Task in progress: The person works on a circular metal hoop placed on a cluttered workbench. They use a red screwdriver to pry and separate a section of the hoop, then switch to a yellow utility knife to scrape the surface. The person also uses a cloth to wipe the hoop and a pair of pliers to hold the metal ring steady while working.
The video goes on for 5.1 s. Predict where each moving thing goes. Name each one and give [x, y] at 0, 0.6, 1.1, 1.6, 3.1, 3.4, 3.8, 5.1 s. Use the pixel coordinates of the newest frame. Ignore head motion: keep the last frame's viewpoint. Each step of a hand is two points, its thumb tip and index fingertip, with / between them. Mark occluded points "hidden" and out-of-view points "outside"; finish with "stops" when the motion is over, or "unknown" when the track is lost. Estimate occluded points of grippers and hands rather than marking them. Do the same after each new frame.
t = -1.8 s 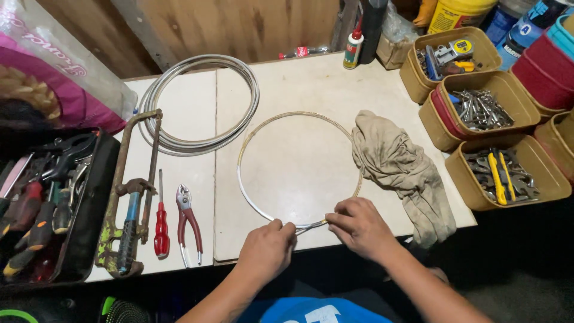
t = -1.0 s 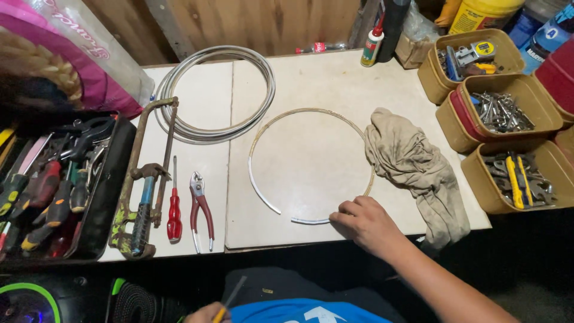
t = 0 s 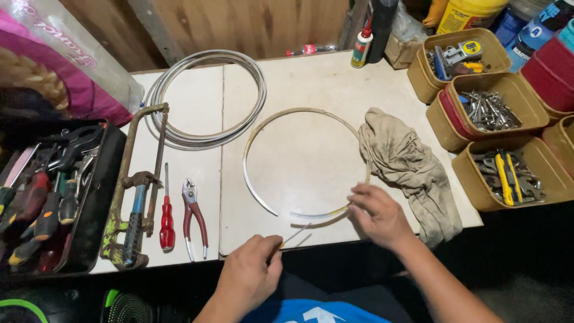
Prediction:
beige cloth rag: [408, 167] [408, 167] [408, 167] [408, 167] [408, 167] [408, 167] [408, 167] [405, 179]
small yellow-handled screwdriver: [283, 243] [301, 232] [306, 232] [301, 233] [302, 228] [304, 222] [301, 224] [277, 213]
left hand: [278, 254]/[281, 240] [294, 245]/[293, 244] [300, 249]/[301, 238] [296, 238]/[298, 238] [296, 237]/[289, 239] [298, 235]/[291, 235] [292, 231]/[292, 234] [269, 214]/[269, 210]
right hand: [351, 208]/[349, 198] [347, 214]/[346, 207] [346, 213]/[346, 207] [345, 212]/[346, 208] [345, 212]/[346, 207] [345, 212]/[346, 208] [344, 211]/[344, 208] [363, 209]/[365, 193]

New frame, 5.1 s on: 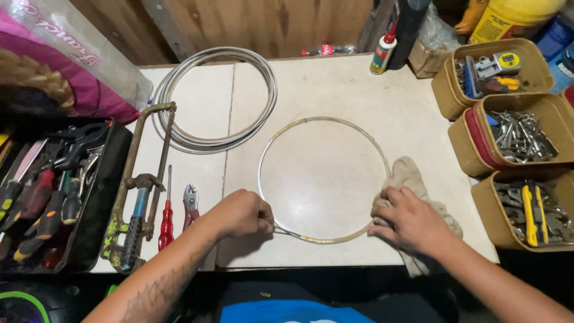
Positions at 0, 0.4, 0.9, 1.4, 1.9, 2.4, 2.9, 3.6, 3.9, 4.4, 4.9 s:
thin gold and silver metal hoop: [325, 179] [331, 161] [330, 161] stops
small yellow-handled screwdriver: [277, 230] [262, 190] [261, 183] [264, 177] [266, 178] [271, 193] [257, 201] [277, 205] [259, 202] [255, 201] [267, 208]
left hand: [269, 231]/[269, 226] [256, 177]/[252, 168] [232, 138]/[242, 147] [244, 132]/[248, 140] [251, 129]/[251, 141] [274, 158]/[260, 167] [258, 199]/[255, 192] [272, 211]/[266, 211] [256, 201]/[252, 198] [250, 201]/[249, 196] [265, 209]/[266, 205]
right hand: [369, 232]/[373, 214] [353, 220]/[364, 209] [353, 217]/[363, 209] stops

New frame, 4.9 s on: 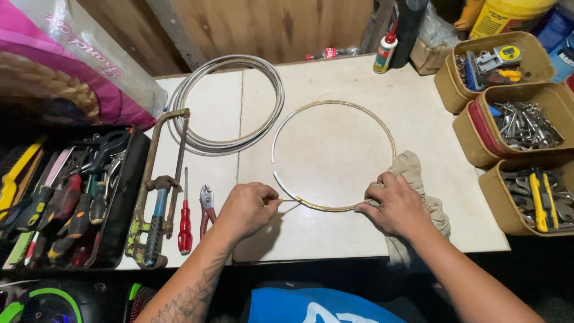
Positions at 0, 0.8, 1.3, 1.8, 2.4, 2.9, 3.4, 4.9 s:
small yellow-handled screwdriver: [279, 200] [261, 202] [250, 203] [221, 181] stops
red-handled screwdriver: [185, 220] [185, 220] [185, 220] [183, 209] [278, 239] [265, 255] [245, 251] [276, 242]
left hand: [278, 203]/[278, 199] [297, 214]/[297, 210] [250, 221]/[247, 211] [193, 230]/[181, 216] [277, 257]/[273, 236] [262, 270]/[261, 250] [249, 268]/[240, 247] [273, 251]/[271, 229]
right hand: [358, 207]/[371, 199] [357, 208]/[369, 199] [355, 202]/[369, 194] [352, 207]/[367, 196] [349, 207]/[363, 194] [352, 196]/[360, 192] [352, 195]/[360, 190] [350, 189]/[359, 187]

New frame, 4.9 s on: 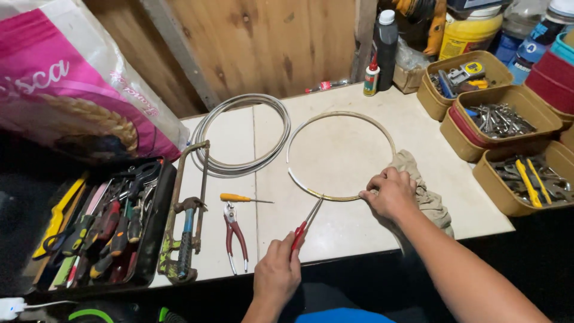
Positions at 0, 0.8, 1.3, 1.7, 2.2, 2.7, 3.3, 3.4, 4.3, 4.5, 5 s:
thin gold and silver metal hoop: [341, 156] [341, 155] [340, 154] [341, 155] [341, 155] [333, 166] [331, 180] [330, 180] [326, 184] stops
beige cloth rag: [422, 196] [422, 196] [421, 195] [423, 195] [421, 194] [426, 195] [430, 196] [431, 195] [435, 190] stops
small yellow-handled screwdriver: [243, 198] [243, 198] [243, 198] [243, 198] [247, 199] [263, 202] [277, 236] [300, 239] [320, 235] [327, 237] [335, 239]
red-handled screwdriver: [300, 231] [208, 262] [207, 243] [216, 238] [216, 241] stops
left hand: [297, 253]/[293, 233] [216, 285]/[200, 271] [218, 265]/[204, 251] [227, 254]/[213, 243] [232, 209]/[241, 190] [259, 210]/[259, 202] [274, 245]/[276, 236] [295, 253]/[296, 241] [306, 247]/[316, 241] [325, 245]/[323, 242] [332, 247]/[331, 242]
right hand: [360, 193]/[368, 191] [359, 193]/[368, 191] [359, 194]/[368, 192] [360, 193]/[368, 192] [360, 194]/[368, 191] [369, 201]/[375, 195] [375, 197]/[377, 170] [375, 196]/[380, 167] [373, 185]/[386, 161] [376, 182]/[373, 172] [382, 175]/[386, 158]

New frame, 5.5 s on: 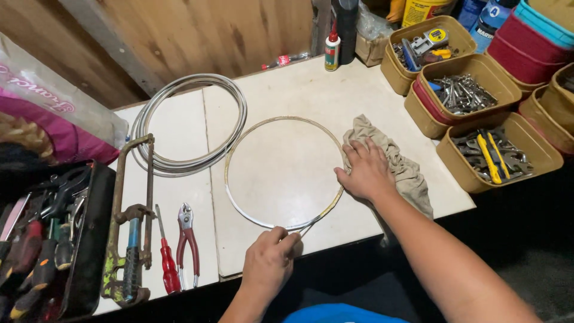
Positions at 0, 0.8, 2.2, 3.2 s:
small yellow-handled screwdriver: [300, 232] [306, 232] [304, 231] [311, 226]
left hand: [288, 249]/[295, 248] [293, 247]/[303, 240] [300, 240]/[300, 237] [296, 248]/[300, 246]

